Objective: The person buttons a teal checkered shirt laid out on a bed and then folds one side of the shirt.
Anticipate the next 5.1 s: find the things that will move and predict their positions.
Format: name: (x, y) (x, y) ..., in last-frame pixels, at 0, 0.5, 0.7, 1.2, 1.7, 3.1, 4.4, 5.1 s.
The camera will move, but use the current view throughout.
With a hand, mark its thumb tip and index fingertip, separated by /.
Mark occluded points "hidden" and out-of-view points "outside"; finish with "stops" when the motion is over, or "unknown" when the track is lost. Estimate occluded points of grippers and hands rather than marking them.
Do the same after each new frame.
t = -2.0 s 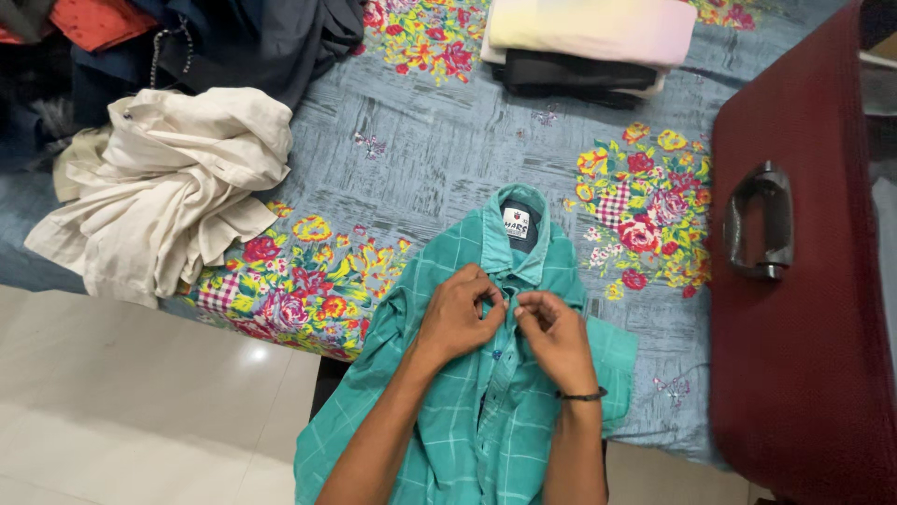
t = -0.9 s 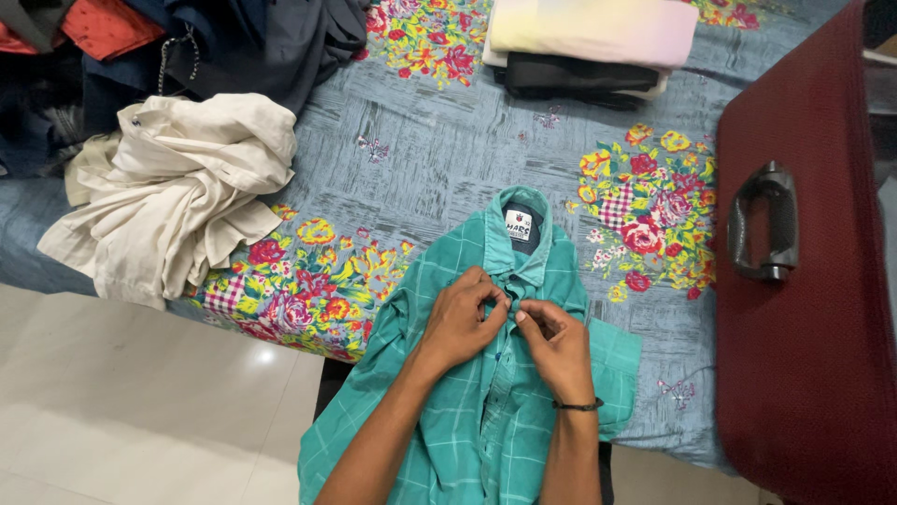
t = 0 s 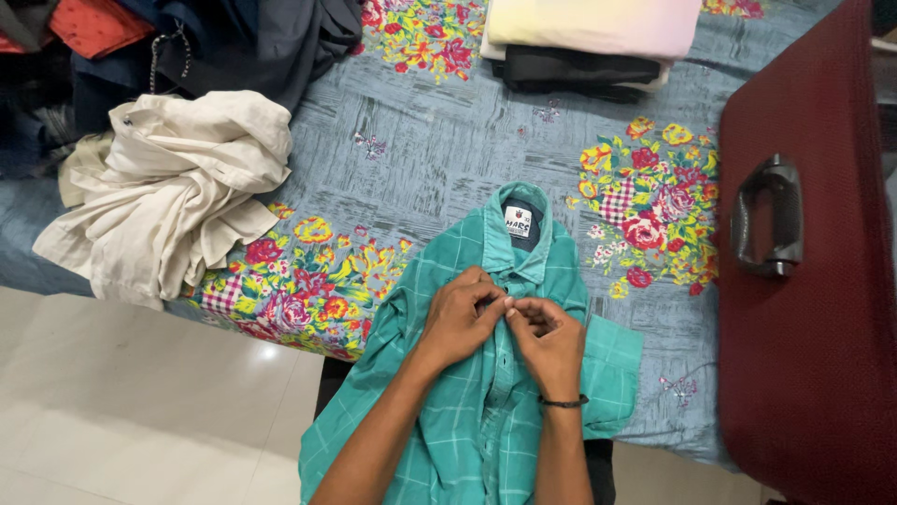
left hand: (507, 302)/(502, 299) (504, 300)/(501, 298) (504, 302)/(500, 298) (514, 302)/(501, 290) (507, 335)/(499, 334) (513, 363)/(501, 356) (507, 368)/(502, 359) (507, 360)/(497, 362)
right hand: (511, 309)/(514, 303) (521, 307)/(521, 310) (519, 305)/(519, 307) (488, 357)/(515, 352) (512, 357)/(517, 354) (524, 353)/(527, 351) (521, 366)/(527, 362) (519, 368)/(522, 367)

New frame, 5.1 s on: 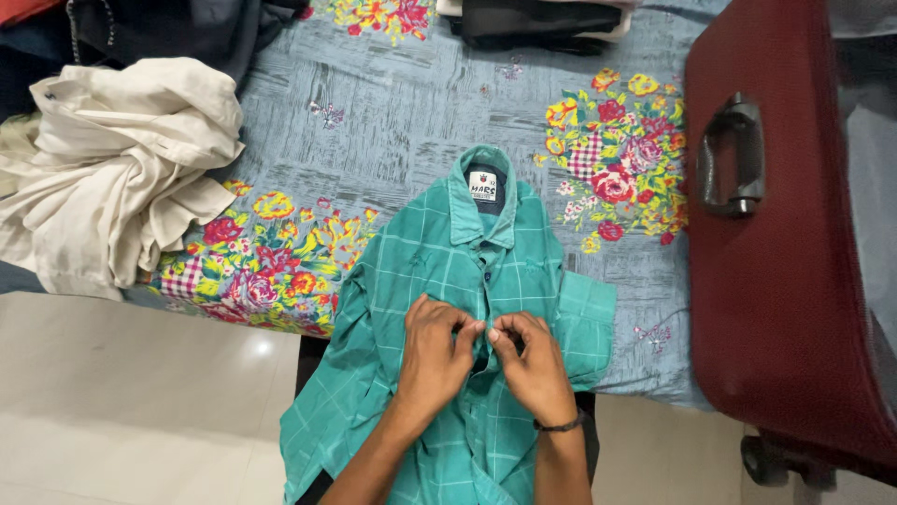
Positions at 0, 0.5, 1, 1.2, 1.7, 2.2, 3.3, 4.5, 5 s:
left hand: (478, 325)/(470, 328) (478, 327)/(473, 327) (476, 333)/(472, 331) (476, 332)/(472, 333) (474, 334)/(470, 336) (477, 333)/(471, 335) (468, 329)/(468, 328) (455, 339)/(452, 328) (452, 371)/(452, 359)
right hand: (492, 332)/(496, 331) (494, 328)/(494, 326) (493, 333)/(494, 330) (493, 333)/(494, 330) (492, 338)/(487, 328) (484, 340)/(487, 330) (479, 338)/(485, 336) (492, 375)/(501, 370) (478, 381)/(500, 371)

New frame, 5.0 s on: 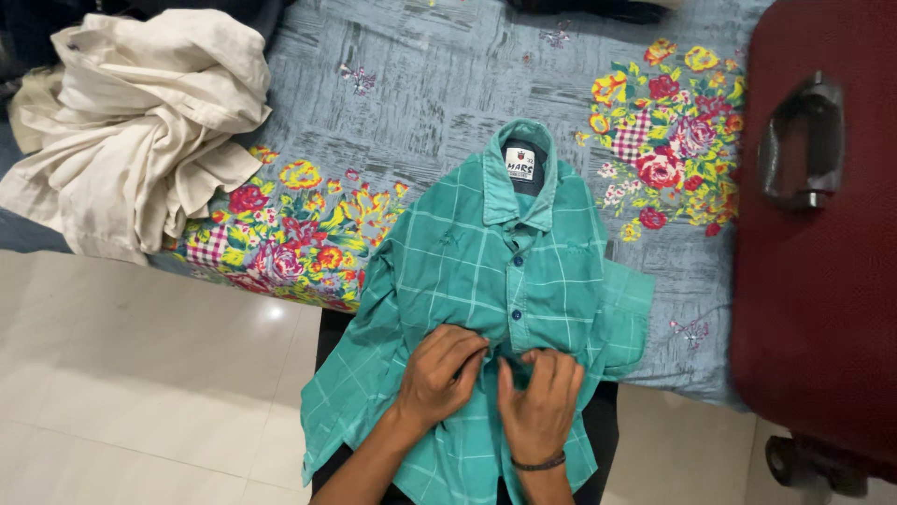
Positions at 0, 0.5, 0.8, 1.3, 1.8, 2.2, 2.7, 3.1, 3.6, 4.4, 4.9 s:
left hand: (480, 352)/(481, 341) (490, 355)/(489, 341) (491, 350)/(486, 336) (491, 364)/(495, 345) (496, 364)/(492, 346) (498, 373)/(496, 360) (496, 373)/(494, 362) (494, 371)/(498, 360) (491, 373)/(497, 362) (491, 368)/(488, 359) (486, 367)/(487, 362)
right hand: (505, 363)/(529, 354) (513, 355)/(527, 349) (522, 360)/(531, 352) (512, 363)/(523, 359) (513, 369)/(512, 358) (511, 372)/(514, 360) (511, 374)/(513, 362) (514, 376)/(512, 365) (504, 378)/(510, 367) (498, 379)/(507, 366) (506, 383)/(503, 377)

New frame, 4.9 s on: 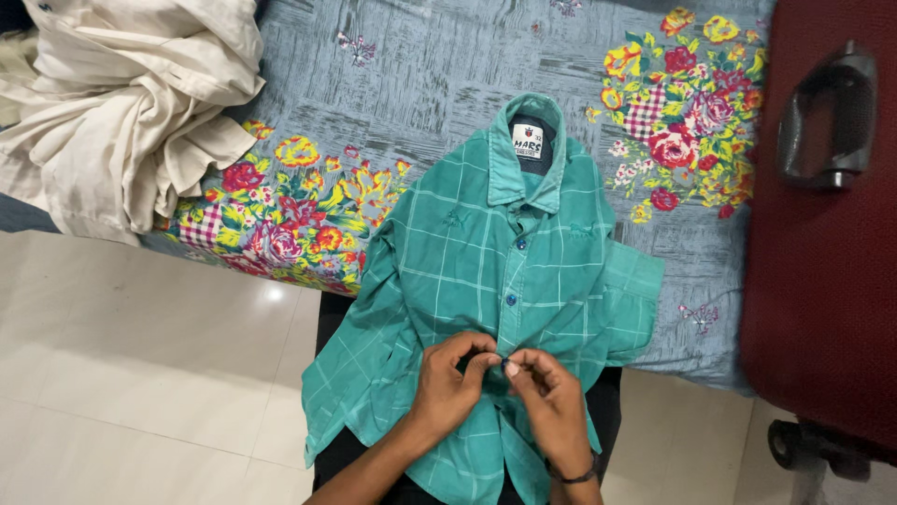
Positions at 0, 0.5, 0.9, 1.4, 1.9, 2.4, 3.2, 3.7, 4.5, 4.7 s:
teal checkered shirt: (495, 324) (500, 320) (506, 320) (500, 346) (500, 371) outside (501, 201) (503, 175) (500, 184) (495, 188)
left hand: (491, 354)/(492, 348) (480, 332)/(475, 323) (423, 204)/(388, 180) (408, 260)/(413, 244) (357, 279)/(404, 272) (232, 380)/(238, 347) (463, 182)/(426, 116) (378, 302)/(333, 274) (425, 322)/(415, 306) (483, 278)/(478, 267)
right hand: (510, 369)/(508, 364) (534, 353)/(540, 343) (638, 248)/(655, 233) (608, 270)/(621, 253) (681, 280)/(671, 252) (781, 446)/(796, 437) (576, 194)/(614, 147) (590, 341)/(633, 322) (559, 334)/(568, 324) (509, 273)/(513, 263)

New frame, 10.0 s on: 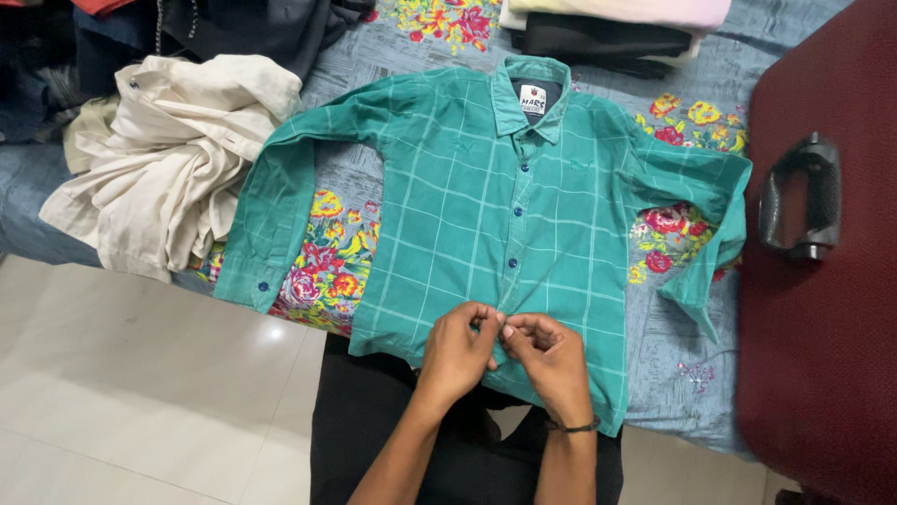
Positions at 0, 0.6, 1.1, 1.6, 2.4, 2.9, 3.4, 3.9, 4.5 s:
left hand: (501, 316)/(495, 324) (493, 314)/(493, 324) (491, 316)/(491, 326) (497, 318)/(491, 322) (496, 317)/(489, 320) (485, 370)/(481, 346) (475, 372)/(475, 357) (475, 369)/(468, 360) (470, 367)/(470, 355)
right hand: (506, 329)/(504, 322) (501, 331)/(505, 325) (502, 326)/(504, 326) (509, 319)/(513, 320) (509, 314)/(512, 312) (503, 353)/(508, 346) (488, 379)/(504, 370) (502, 383)/(504, 379) (493, 369)/(503, 372)

